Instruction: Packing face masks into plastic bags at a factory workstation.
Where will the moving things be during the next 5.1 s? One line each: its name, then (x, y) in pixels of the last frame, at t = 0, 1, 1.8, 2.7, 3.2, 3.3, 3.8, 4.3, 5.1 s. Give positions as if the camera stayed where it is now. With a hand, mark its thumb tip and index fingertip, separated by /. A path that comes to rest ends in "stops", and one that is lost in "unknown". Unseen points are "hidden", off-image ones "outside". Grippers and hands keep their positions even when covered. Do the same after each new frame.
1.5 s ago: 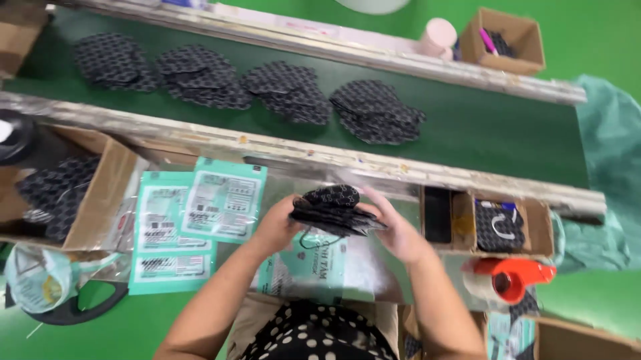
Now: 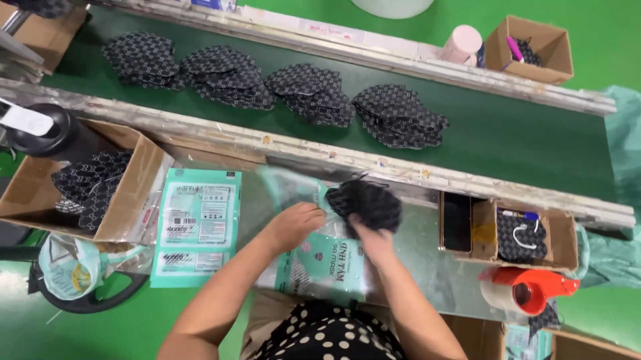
stack of black patterned masks: (366, 203) (324, 245) (548, 128) hidden hidden hidden hidden hidden hidden
stack of black patterned masks: (401, 116) (401, 116) (401, 116) (415, 151) (340, 219) (342, 228) (367, 222) (356, 225) (337, 221)
teal plastic mask bag: (295, 195) (339, 233) (531, 125) hidden hidden hidden hidden hidden hidden
teal plastic mask bag: (200, 210) (200, 210) (200, 210) (200, 210) (200, 210) (200, 210) (200, 210) (221, 204) (315, 250)
left hand: (314, 226)/(321, 219) (339, 221)/(335, 218) (337, 220)/(334, 202) (349, 211)/(342, 192) (329, 236)/(321, 184) (328, 242)/(324, 195) (228, 191)/(228, 185) (247, 195)/(240, 186) (316, 209)/(314, 211)
right hand: (352, 218)/(354, 216) (351, 234)/(356, 219) (485, 156)/(469, 156) (426, 176)/(453, 146) (338, 245)/(367, 201) (334, 250)/(340, 217) (353, 238)/(354, 226) (348, 246)/(344, 231) (339, 242)/(336, 235)

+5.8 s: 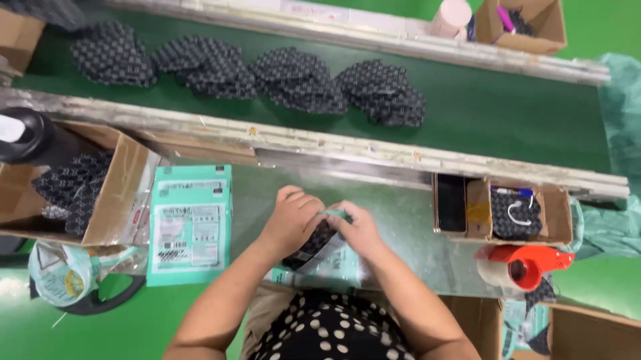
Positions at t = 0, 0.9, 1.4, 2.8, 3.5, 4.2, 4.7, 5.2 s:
stack of black patterned masks: (312, 243) (436, 129) (609, 116) stops
stack of black patterned masks: (381, 92) (381, 92) (381, 92) (346, 213) (346, 214) (354, 212) (340, 226) (339, 256)
teal plastic mask bag: (319, 243) (433, 127) (608, 116) stops
teal plastic mask bag: (189, 230) (189, 230) (189, 230) (180, 238) (195, 227) (315, 240) (330, 232) (336, 250)
left hand: (322, 219)/(321, 214) (312, 201)/(307, 181) (341, 231)/(337, 214) (192, 204)/(180, 193) (222, 197)/(212, 195) (320, 208)/(315, 188) (342, 203)/(334, 201) (348, 220)/(349, 221)
right hand: (329, 222)/(328, 216) (429, 167)/(422, 163) (386, 96)/(431, 64) (353, 222)/(348, 210) (351, 228)/(352, 214) (350, 232)/(353, 219) (349, 240)/(341, 228) (344, 247)/(342, 240)

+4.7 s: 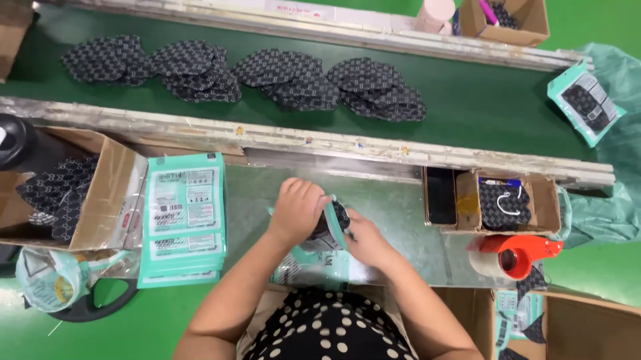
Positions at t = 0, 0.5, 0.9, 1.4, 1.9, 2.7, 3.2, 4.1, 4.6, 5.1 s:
stack of black patterned masks: (329, 222) (328, 251) (323, 225) (336, 230) (401, 171) (526, 104) (526, 104) (526, 104) (526, 104) hidden
stack of black patterned masks: (376, 90) (376, 90) (376, 90) (376, 90) (376, 90) (358, 205) (341, 236) (331, 209) (345, 207) (320, 217)
teal plastic mask bag: (319, 228) (325, 246) (331, 214) (340, 226) (408, 169) (524, 101) (524, 101) (524, 101) (524, 101) hidden
teal plastic mask bag: (184, 198) (184, 198) (184, 198) (184, 198) (184, 198) (184, 198) (184, 198) (257, 193) (314, 227) (317, 215)
left hand: (330, 200)/(322, 199) (336, 217)/(337, 217) (331, 212)/(325, 204) (338, 217)/(335, 213) (357, 157)/(352, 129) (342, 223)/(345, 177) (323, 238)/(327, 206) (277, 213)/(284, 202) (304, 200)/(303, 192) (318, 190)/(316, 189)
right hand: (340, 237)/(332, 226) (336, 244)/(334, 238) (348, 225)/(349, 210) (345, 220)/(342, 210) (421, 193)/(415, 192) (361, 222)/(372, 194) (344, 232)/(342, 215) (327, 231)/(325, 218) (346, 224)/(345, 212) (343, 232)/(340, 222)

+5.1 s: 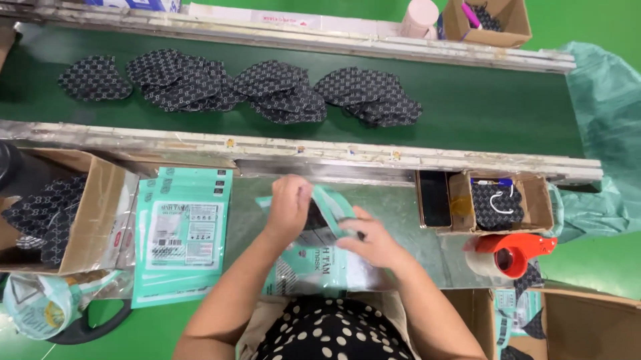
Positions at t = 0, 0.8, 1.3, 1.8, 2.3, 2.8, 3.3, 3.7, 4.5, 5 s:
stack of black patterned masks: (319, 220) (328, 230) (328, 239) (339, 235) (340, 217) (481, 85) stops
stack of black patterned masks: (369, 97) (369, 97) (369, 97) (369, 97) (369, 97) (365, 87) (333, 203) (330, 224) (338, 215) (336, 213)
teal plastic mask bag: (316, 218) (332, 227) (334, 236) (343, 234) (349, 220) (477, 79) stops
teal plastic mask bag: (188, 225) (188, 225) (188, 225) (188, 225) (188, 225) (188, 225) (188, 225) (188, 225) (184, 233) (254, 204)
left hand: (316, 192)/(313, 191) (327, 209)/(330, 205) (344, 217)/(340, 212) (350, 212)/(347, 210) (345, 190)/(342, 185) (366, 110)/(371, 94) (322, 229)/(316, 175) (309, 228)/(310, 203) (197, 204)/(185, 199) (279, 226)/(285, 218)
right hand: (343, 233)/(340, 223) (343, 220)/(346, 216) (354, 230)/(356, 221) (357, 218)/(356, 218) (374, 217)/(378, 217) (365, 230)/(370, 204) (338, 229)/(353, 186) (334, 224)/(331, 202) (343, 231)/(338, 205) (330, 231)/(328, 221)

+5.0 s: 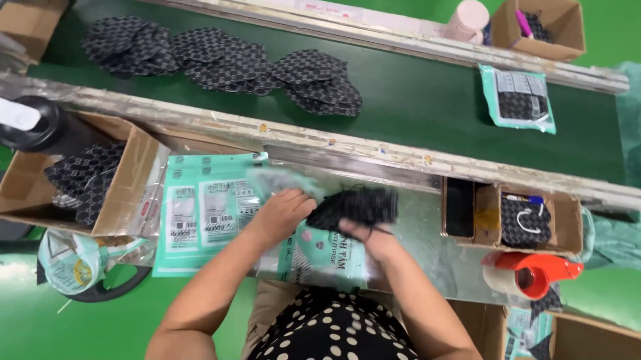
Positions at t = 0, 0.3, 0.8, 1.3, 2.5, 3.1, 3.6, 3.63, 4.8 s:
stack of black patterned masks: (358, 209) (371, 203) (345, 244) (355, 230) (558, 123) stops
stack of black patterned masks: (317, 82) (317, 82) (317, 82) (317, 82) (425, 146) (378, 197) (366, 220) (363, 218) (370, 200)
teal plastic mask bag: (283, 188) (319, 200) (350, 245) (384, 227) (596, 116) stops
teal plastic mask bag: (230, 202) (230, 202) (230, 202) (230, 202) (230, 202) (230, 202) (230, 202) (230, 202) (298, 194)
left hand: (299, 214)/(306, 207) (332, 218)/(336, 207) (357, 211)/(357, 209) (365, 214)/(361, 209) (409, 151)/(426, 138) (357, 213)/(364, 168) (346, 211)/(352, 184) (343, 211)/(348, 186) (308, 224)/(318, 212)
right hand: (347, 226)/(346, 216) (346, 227)/(349, 218) (349, 247)/(346, 240) (364, 220)/(362, 214) (435, 206)/(481, 189) (368, 235)/(373, 216) (366, 230)/(389, 198) (363, 229)/(377, 201) (352, 215)/(355, 204)

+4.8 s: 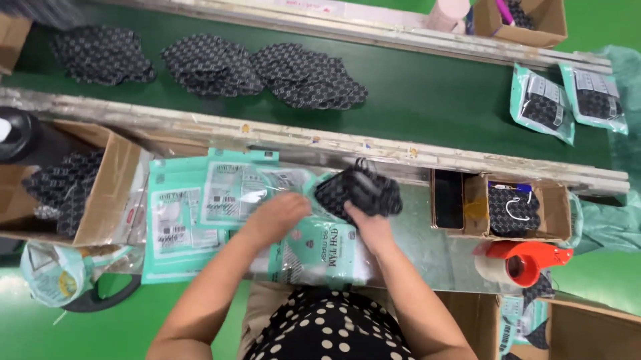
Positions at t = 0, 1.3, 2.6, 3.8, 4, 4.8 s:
stack of black patterned masks: (361, 193) (329, 238) (549, 102) hidden hidden hidden
stack of black patterned masks: (311, 77) (311, 77) (346, 212) (357, 206) (369, 199) (319, 225)
teal plastic mask bag: (285, 190) (333, 238) (540, 95) hidden hidden hidden
teal plastic mask bag: (235, 190) (235, 190) (235, 190) (261, 187) (303, 184) (313, 227)
left hand: (299, 219)/(308, 207) (339, 212)/(337, 209) (333, 242)/(332, 181) (288, 188)/(285, 183) (311, 222)/(320, 212) (328, 199)/(329, 200)
right hand: (344, 209)/(347, 197) (346, 221)/(345, 217) (342, 236)/(364, 195) (347, 230)/(348, 214) (352, 216)/(353, 208) (334, 233)/(332, 225)

